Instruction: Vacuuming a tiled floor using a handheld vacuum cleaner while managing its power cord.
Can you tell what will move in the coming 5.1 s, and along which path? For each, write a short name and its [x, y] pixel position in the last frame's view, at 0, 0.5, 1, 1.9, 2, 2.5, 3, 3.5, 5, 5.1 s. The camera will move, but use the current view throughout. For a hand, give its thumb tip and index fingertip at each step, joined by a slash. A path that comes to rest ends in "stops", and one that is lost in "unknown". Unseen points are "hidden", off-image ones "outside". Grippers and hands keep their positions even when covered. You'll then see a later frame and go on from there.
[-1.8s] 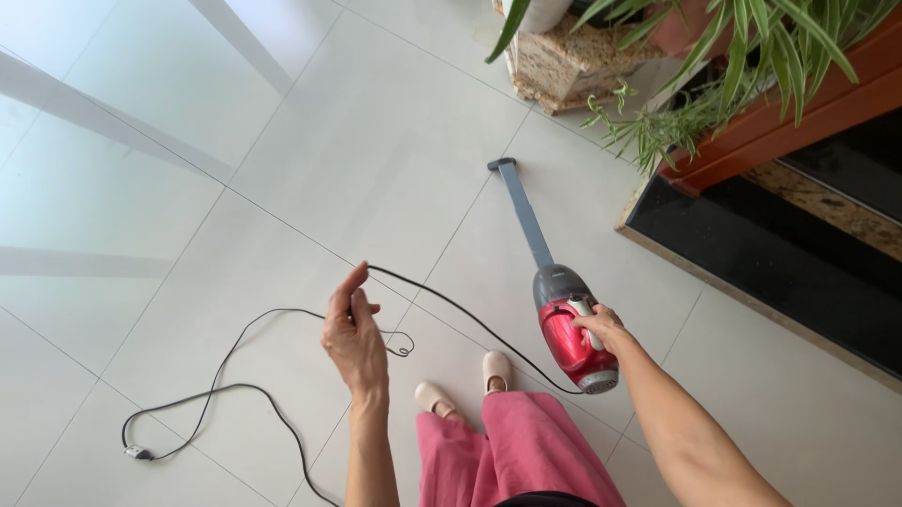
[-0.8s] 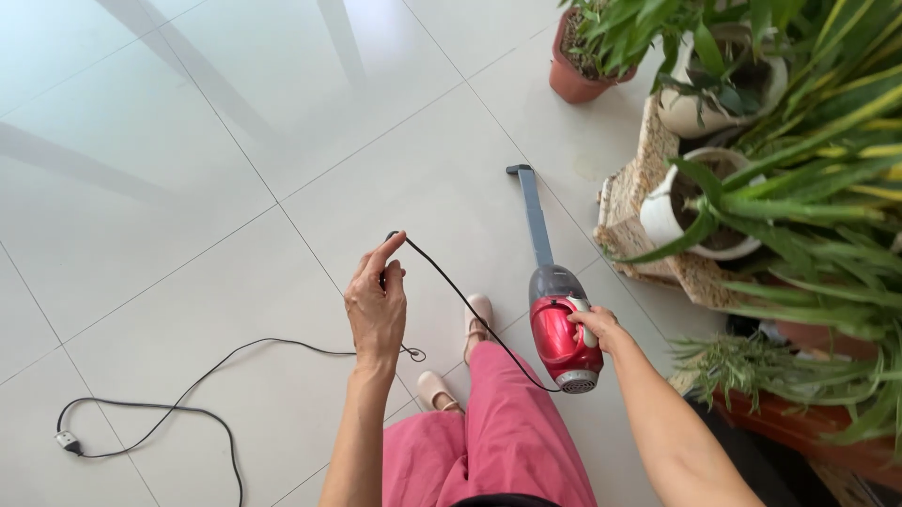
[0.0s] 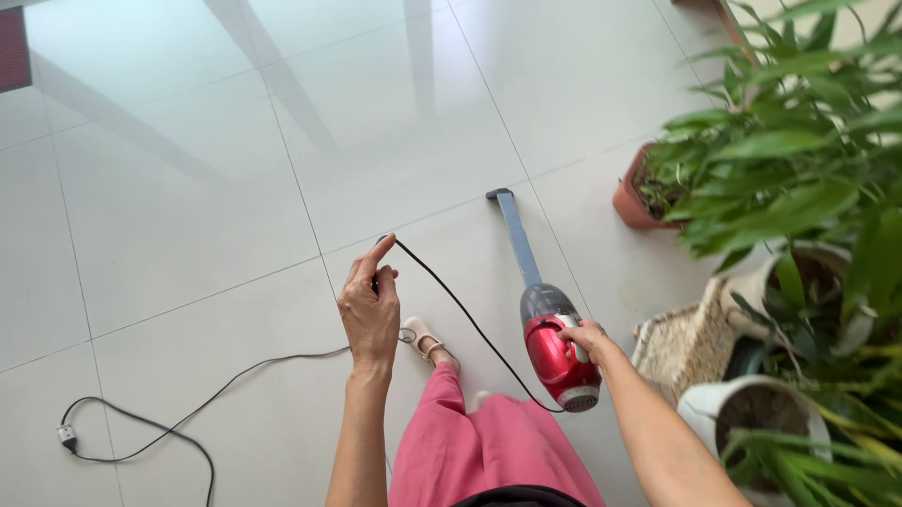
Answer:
red handheld vacuum cleaner: [550, 324] [539, 314] [537, 265] [523, 245] [513, 246] [446, 216] [455, 241] [505, 280] [421, 260] [429, 264]
black power cord: [396, 241] [332, 250] [311, 199] [311, 198] [303, 203] [250, 197] [281, 181] [313, 168] [217, 202] [220, 201]
left hand: [382, 269]/[391, 237] [323, 282]/[326, 245] [305, 233]/[305, 196] [316, 233]/[305, 199] [310, 235]/[297, 204] [267, 232]/[261, 203] [281, 200]/[277, 172] [302, 191]/[303, 159] [216, 227]/[209, 196] [220, 229]/[212, 196]
right hand: [558, 334]/[565, 328] [554, 317]/[558, 318] [546, 270]/[552, 267] [536, 251]/[540, 246] [526, 253]/[532, 247] [458, 223]/[466, 221] [467, 250]/[479, 246] [524, 292]/[527, 281] [435, 271]/[447, 261] [444, 277]/[454, 265]

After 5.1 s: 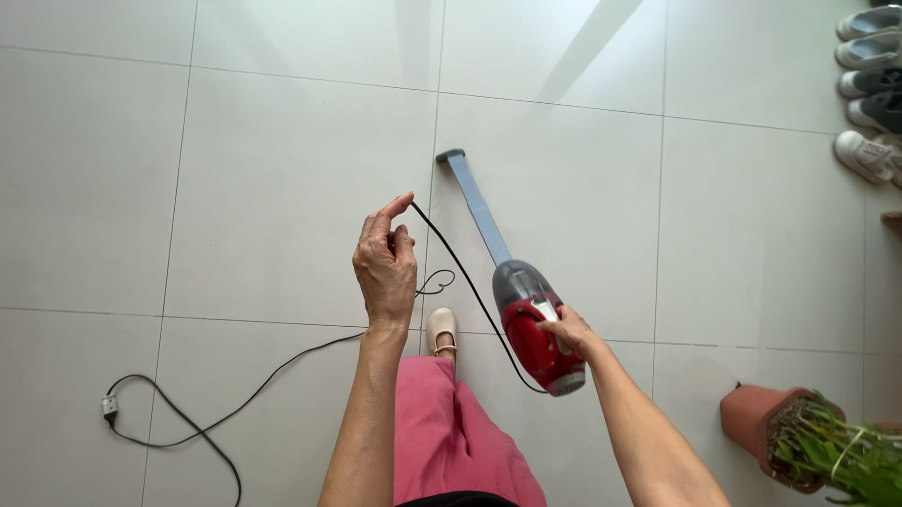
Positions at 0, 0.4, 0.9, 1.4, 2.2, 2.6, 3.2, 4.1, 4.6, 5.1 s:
red handheld vacuum cleaner: [526, 304] [554, 343] [595, 425] [587, 380] [610, 380] [607, 427] [621, 407] [637, 307] [687, 304] [695, 293]
black power cord: [413, 206] [460, 218] [597, 261] [616, 247] [662, 250] [727, 265] [756, 228] [721, 122] [714, 149] [676, 191]
left hand: [400, 232]/[408, 198] [443, 244]/[458, 212] [578, 267]/[598, 251] [596, 263]/[617, 242] [643, 263]/[668, 245] [704, 275]/[730, 261] [729, 235]/[756, 225] [695, 156]/[716, 126] [688, 177]/[707, 154] [671, 201]/[664, 196]
right hand: [538, 326]/[547, 315] [569, 367]/[573, 355] [609, 462]/[614, 450] [588, 410]/[607, 403] [609, 399]/[615, 403] [610, 450]/[614, 450] [621, 425]/[624, 429] [638, 310]/[633, 316] [691, 303]/[687, 308] [699, 296]/[692, 302]

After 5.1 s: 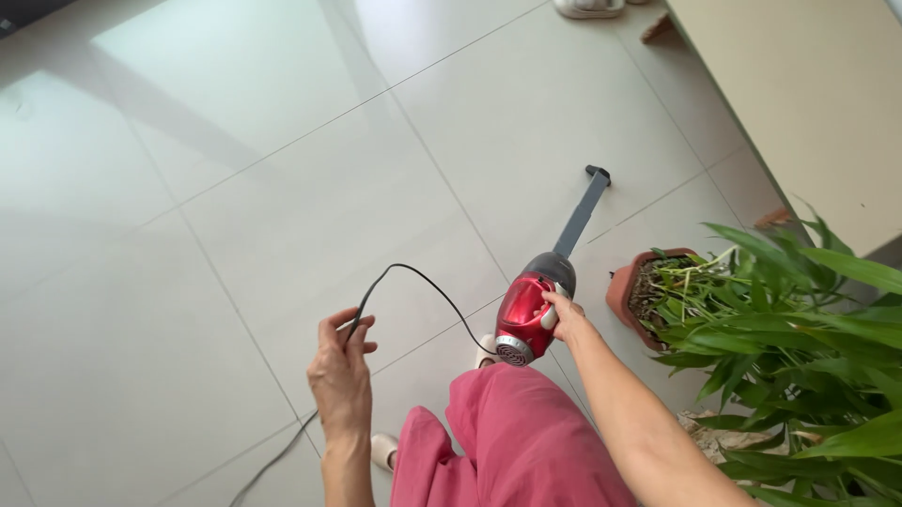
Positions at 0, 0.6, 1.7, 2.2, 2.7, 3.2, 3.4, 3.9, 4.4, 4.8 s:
red handheld vacuum cleaner: [540, 289] [432, 345] [290, 377] [247, 417] [192, 449] [155, 430] [130, 435] [118, 471] outside outside
black power cord: [361, 307] [307, 385] outside outside outside outside outside outside outside outside
left hand: [356, 326]/[355, 316] [342, 398]/[334, 390] outside outside outside outside outside outside outside outside
right hand: [543, 291]/[544, 296] [433, 343]/[432, 353] [282, 384]/[295, 376] [242, 420]/[257, 416] [187, 453]/[202, 452] [147, 417]/[154, 427] [125, 421]/[135, 429] [111, 460]/[118, 467] outside outside

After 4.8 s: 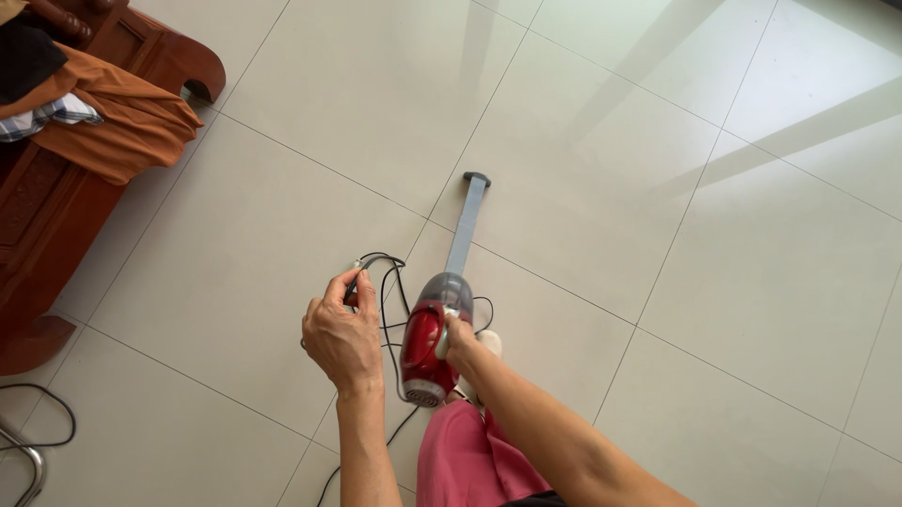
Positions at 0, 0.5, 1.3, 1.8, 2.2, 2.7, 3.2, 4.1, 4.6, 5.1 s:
red handheld vacuum cleaner: [441, 315] [499, 283] [540, 338] [579, 365] [576, 358] [563, 358] [576, 366] [580, 363] [578, 349] [600, 304]
black power cord: [365, 265] [378, 264] [464, 287] [544, 304] [562, 321] [571, 322] [577, 337] [583, 321] [578, 326] [572, 315]
left hand: [361, 274]/[356, 277] [371, 273]/[368, 280] [453, 283]/[438, 293] [541, 304]/[528, 313] [558, 321]/[548, 329] [570, 321]/[559, 328] [577, 339]/[568, 349] [583, 322]/[571, 325] [577, 327]/[566, 331] [572, 320]/[562, 325]
right hand: [447, 315]/[436, 321] [517, 277]/[504, 284] [561, 334]/[546, 350] [600, 365]/[582, 382] [597, 361]/[583, 375] [586, 363]/[565, 380] [606, 365]/[574, 375] [601, 365]/[584, 380] [596, 351]/[584, 366] [614, 297]/[597, 309]

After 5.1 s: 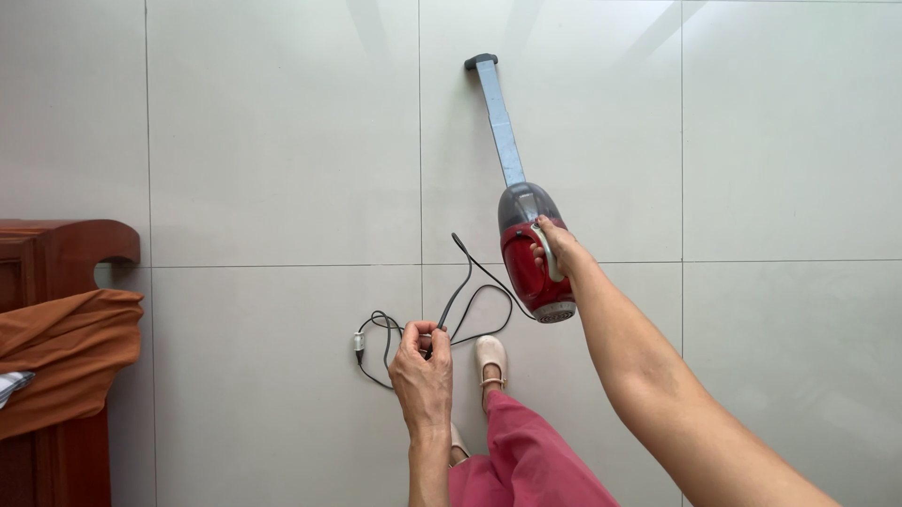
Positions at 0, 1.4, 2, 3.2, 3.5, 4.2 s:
red handheld vacuum cleaner: [530, 232] [542, 356] [612, 389] [661, 409] [663, 403] [681, 445]
black power cord: [441, 323] [491, 306] [609, 242] [818, 297] [837, 283] [861, 283]
left hand: [439, 332]/[439, 338] [486, 323]/[482, 319] [603, 259]/[598, 251] [801, 318]/[803, 305] [817, 305]/[816, 294] [839, 299]/[842, 288]
right hand: [539, 216]/[531, 238] [553, 348]/[539, 365] [613, 378]/[610, 394] [662, 418]/[656, 423] [665, 401]/[657, 405] [680, 434]/[675, 437]

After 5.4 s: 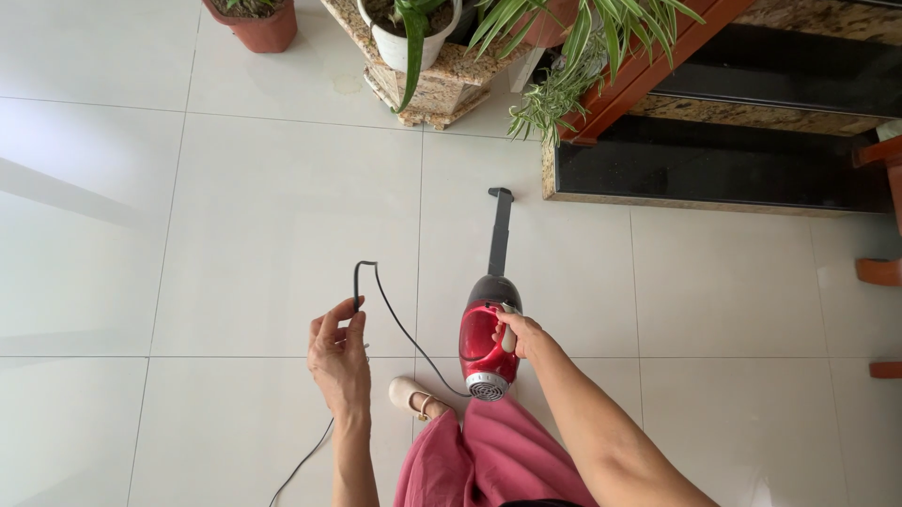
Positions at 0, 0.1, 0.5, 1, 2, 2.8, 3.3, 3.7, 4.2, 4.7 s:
red handheld vacuum cleaner: [492, 315] [492, 316] [493, 300] [519, 235] [484, 287] [482, 297] [500, 295] [510, 250] [516, 201] [519, 215]
black power cord: [357, 293] [360, 296] [368, 291] [384, 279] [363, 303] [368, 324] [418, 292] [441, 237] stops
left hand: [359, 315]/[357, 302] [363, 315]/[363, 302] [371, 311]/[371, 300] [386, 296]/[386, 287] [374, 319]/[372, 311] [382, 336]/[378, 329] [425, 305]/[422, 300] [447, 249]/[442, 246] [441, 238]/[439, 235] [446, 241]/[441, 236]
right hand: [496, 312]/[495, 316] [495, 315]/[494, 319] [494, 299]/[494, 304] [518, 228]/[517, 232] [498, 275]/[488, 291] [506, 286]/[490, 306] [515, 289]/[504, 315] [532, 239]/[526, 261] [542, 192]/[534, 210] [532, 202]/[526, 226]

